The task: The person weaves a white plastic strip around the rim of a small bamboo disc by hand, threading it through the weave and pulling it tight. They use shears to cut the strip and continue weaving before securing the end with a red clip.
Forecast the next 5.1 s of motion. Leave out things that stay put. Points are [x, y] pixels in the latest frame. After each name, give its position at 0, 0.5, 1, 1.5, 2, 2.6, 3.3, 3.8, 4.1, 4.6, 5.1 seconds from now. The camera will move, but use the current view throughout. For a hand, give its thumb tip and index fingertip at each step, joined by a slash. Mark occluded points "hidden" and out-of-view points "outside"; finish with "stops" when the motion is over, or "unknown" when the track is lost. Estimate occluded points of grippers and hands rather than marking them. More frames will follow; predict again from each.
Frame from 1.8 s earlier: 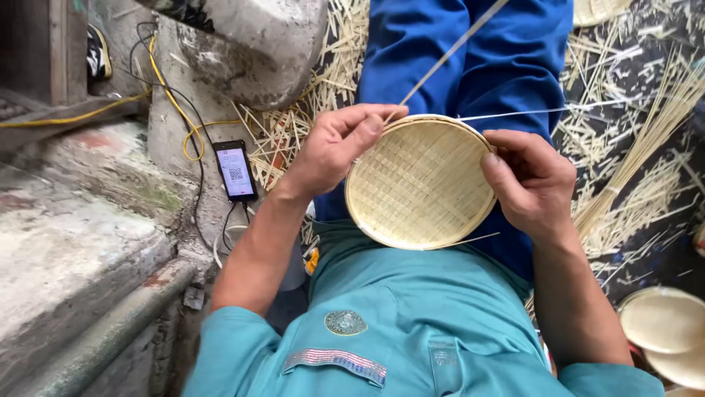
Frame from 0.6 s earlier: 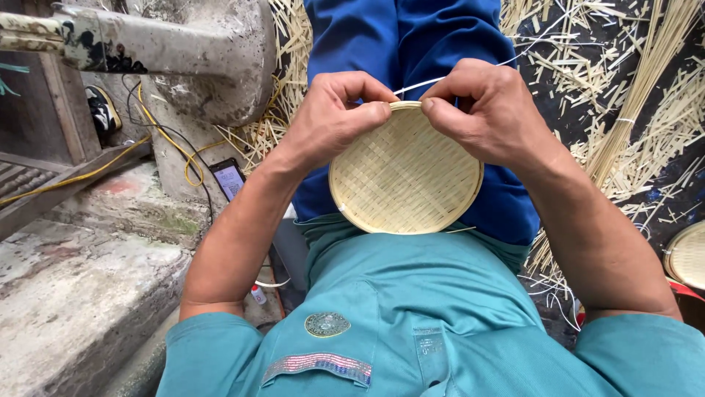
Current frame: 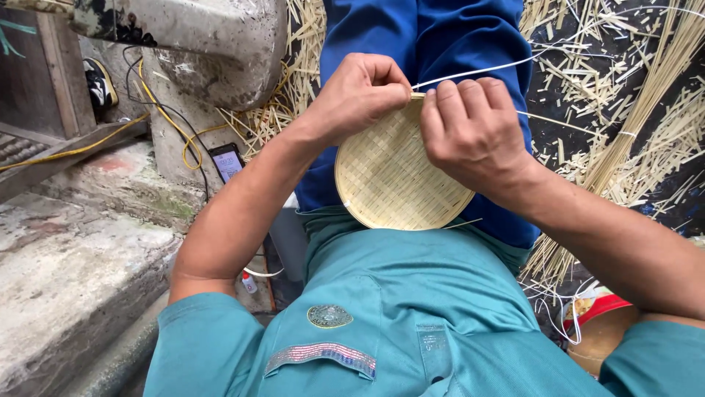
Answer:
small woven bamboo disc: [404, 163] [401, 162] [404, 164] [407, 167] [400, 164] [404, 161] [388, 159] [381, 182] [386, 181] [417, 178] [419, 175]
white plastic strip: [476, 73] [470, 65] [471, 66] [503, 64] [479, 66] [414, 85] outside [415, 186] [395, 252] [345, 243] [329, 174]
left hand: [405, 95]/[407, 100] [406, 93]/[406, 95] [411, 94]/[407, 96] [408, 102]/[409, 104] [404, 94]/[406, 98] [405, 94]/[404, 97] [386, 96]/[379, 93] [382, 143]/[384, 132] [388, 125]/[388, 119] [412, 122]/[409, 119] [410, 125]/[409, 117]
right hand: [437, 110]/[438, 90] [434, 106]/[432, 94] [431, 109]/[433, 105] [435, 105]/[429, 103] [429, 108]/[429, 94] [428, 86]/[438, 88] [659, 17]/[657, 19] outside/[616, 396] outside outside/[485, 4] [428, 31]/[436, 40]

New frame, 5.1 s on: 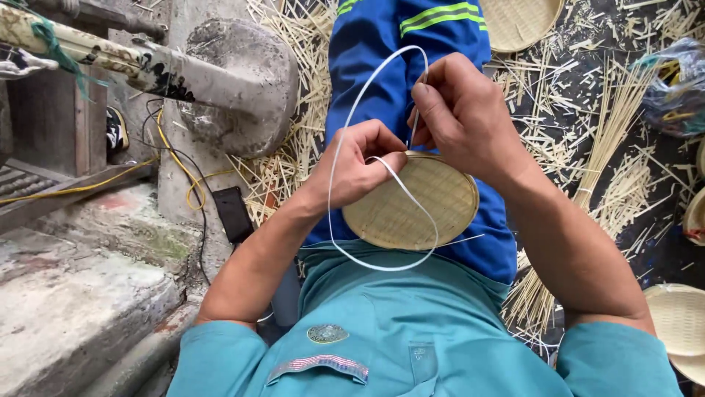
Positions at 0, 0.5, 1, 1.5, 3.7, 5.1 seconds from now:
small woven bamboo disc: [410, 202] [411, 203] [412, 207] [413, 205] [380, 120] [400, 130]
white plastic strip: [333, 198] [355, 169] [334, 167] [340, 177] [432, 149] [336, 149]
metal weaving needle: [414, 127] [407, 129] hidden hidden hidden [389, 113]
left hand: [402, 159]/[401, 153] [395, 161]/[395, 154] [391, 164]/[396, 156] [388, 163]/[392, 153] [350, 83]/[353, 72] [374, 105]/[375, 87]
right hand: [416, 86]/[423, 93] [409, 92]/[413, 98] [398, 115]/[407, 117] [401, 115]/[404, 111] [681, 164]/[671, 147] [441, 122]/[445, 108]

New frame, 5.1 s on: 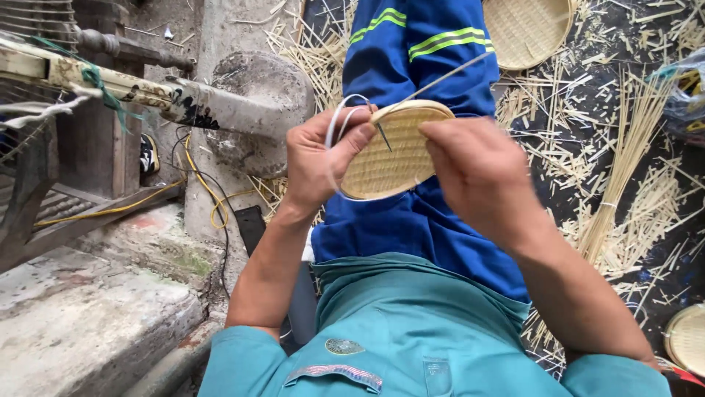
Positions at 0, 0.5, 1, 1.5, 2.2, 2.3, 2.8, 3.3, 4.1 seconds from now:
small woven bamboo disc: [394, 150] [405, 154] [394, 142] [403, 193] [421, 215] [421, 211] [420, 213] [422, 216] [409, 209]
white plastic strip: [333, 171] [360, 193] [334, 209] [347, 196] [319, 238] [351, 251] [361, 253] [333, 246] [482, 146]
metal weaving needle: [382, 135] [393, 143] hidden hidden [392, 148] [430, 137] [433, 146] [436, 154] hidden
left hand: [368, 128]/[368, 111] [377, 135]/[377, 118] [356, 112]/[355, 98] [390, 148]/[391, 140] [411, 154]/[402, 114] [416, 157]/[418, 136] [412, 148]/[409, 133] [400, 138]/[405, 151] [402, 158]/[413, 149]
right hand: [429, 142]/[430, 129] [417, 153]/[408, 140] [397, 172]/[399, 151] [484, 171]/[485, 167] [417, 163]/[390, 137] [435, 146]/[424, 129] [430, 149]/[441, 129] [440, 172]/[446, 160] [599, 148]/[605, 140]

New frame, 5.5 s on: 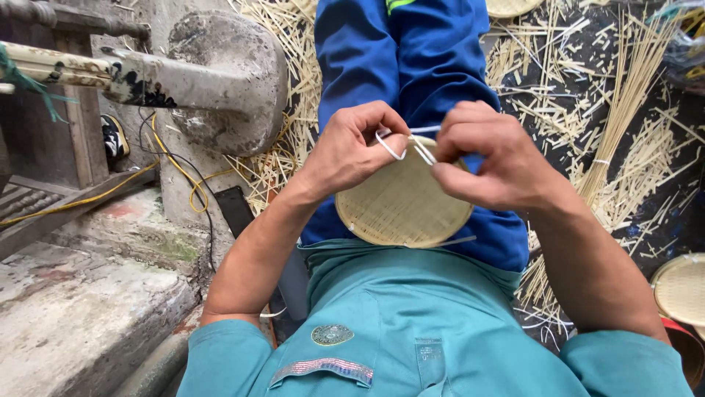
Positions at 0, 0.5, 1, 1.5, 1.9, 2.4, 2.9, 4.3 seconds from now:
small woven bamboo disc: [404, 193] [408, 198] [407, 198] [411, 196] [412, 199] [410, 200] [408, 201] [436, 210]
white plastic strip: [394, 149] [419, 142] [422, 144] [427, 141] [424, 122] [423, 120] [424, 141] [436, 85]
metal weaving needle: [424, 152] [437, 158] hidden hidden hidden hidden hidden hidden
left hand: [405, 144]/[406, 140] [409, 148]/[411, 144] [412, 147]/[411, 144] [413, 143]/[415, 139] [411, 147]/[416, 141] [404, 149]/[415, 138] [413, 150]/[418, 138] [445, 172]/[431, 115]
right hand: [438, 165]/[445, 161] [458, 156]/[457, 162] [423, 149]/[425, 145] [441, 160]/[433, 144] [423, 143]/[437, 140] [433, 131]/[437, 133] [408, 188]/[413, 176] [441, 156]/[437, 163]

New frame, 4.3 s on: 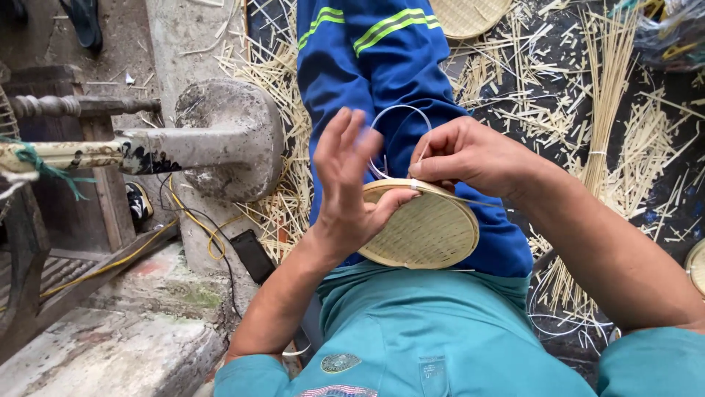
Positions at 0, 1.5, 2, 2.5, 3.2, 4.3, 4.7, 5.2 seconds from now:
small woven bamboo disc: [415, 224] [402, 224] [397, 216] [399, 215] [397, 214] [394, 209] [394, 208] [394, 214]
white plastic strip: [399, 108] [430, 139] [397, 91] [406, 97] [403, 87] [399, 91] [397, 87] [394, 84]
left hand: [415, 188]/[384, 141] [395, 182]/[406, 165] [364, 175]/[371, 158] [377, 161]/[386, 157] [376, 159]/[383, 153] [362, 169]/[376, 158] [363, 166]/[376, 158] [370, 159]/[374, 157]
right hand: [416, 171]/[415, 178] [425, 157]/[427, 162] [408, 157]/[398, 150] [403, 155]/[397, 154] [404, 170]/[393, 151] [405, 154]/[415, 149] [404, 153]/[399, 148] [401, 170]/[387, 153]

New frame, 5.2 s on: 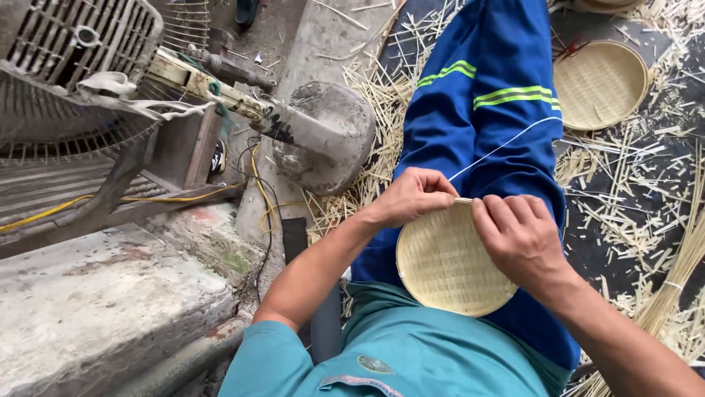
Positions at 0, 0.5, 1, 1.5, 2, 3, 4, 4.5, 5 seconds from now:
small woven bamboo disc: [457, 257] [456, 259] [460, 264] [460, 262] [457, 207] [451, 242] [454, 250] stops
white plastic strip: [503, 144] [505, 145] [510, 156] [492, 177] [535, 160] [485, 137] [472, 117] [463, 127] [453, 137]
metal weaving needle: hidden hidden hidden hidden hidden [606, 185] [468, 175] [468, 180] [461, 188]
left hand: [451, 199]/[454, 199] [451, 200]/[456, 199] [464, 206]/[467, 208] [465, 209]/[471, 208] [428, 157]/[434, 155] [446, 190]/[446, 191] [452, 198]/[454, 198] [450, 203]/[454, 202] [451, 203]/[450, 195]
right hand: [485, 220]/[480, 199] [482, 227]/[470, 197] [490, 208]/[477, 189] [522, 176]/[519, 166] [680, 190]/[676, 190] [613, 140]/[603, 154] [485, 139]/[482, 150] [474, 151]/[473, 161] [461, 160]/[463, 169]

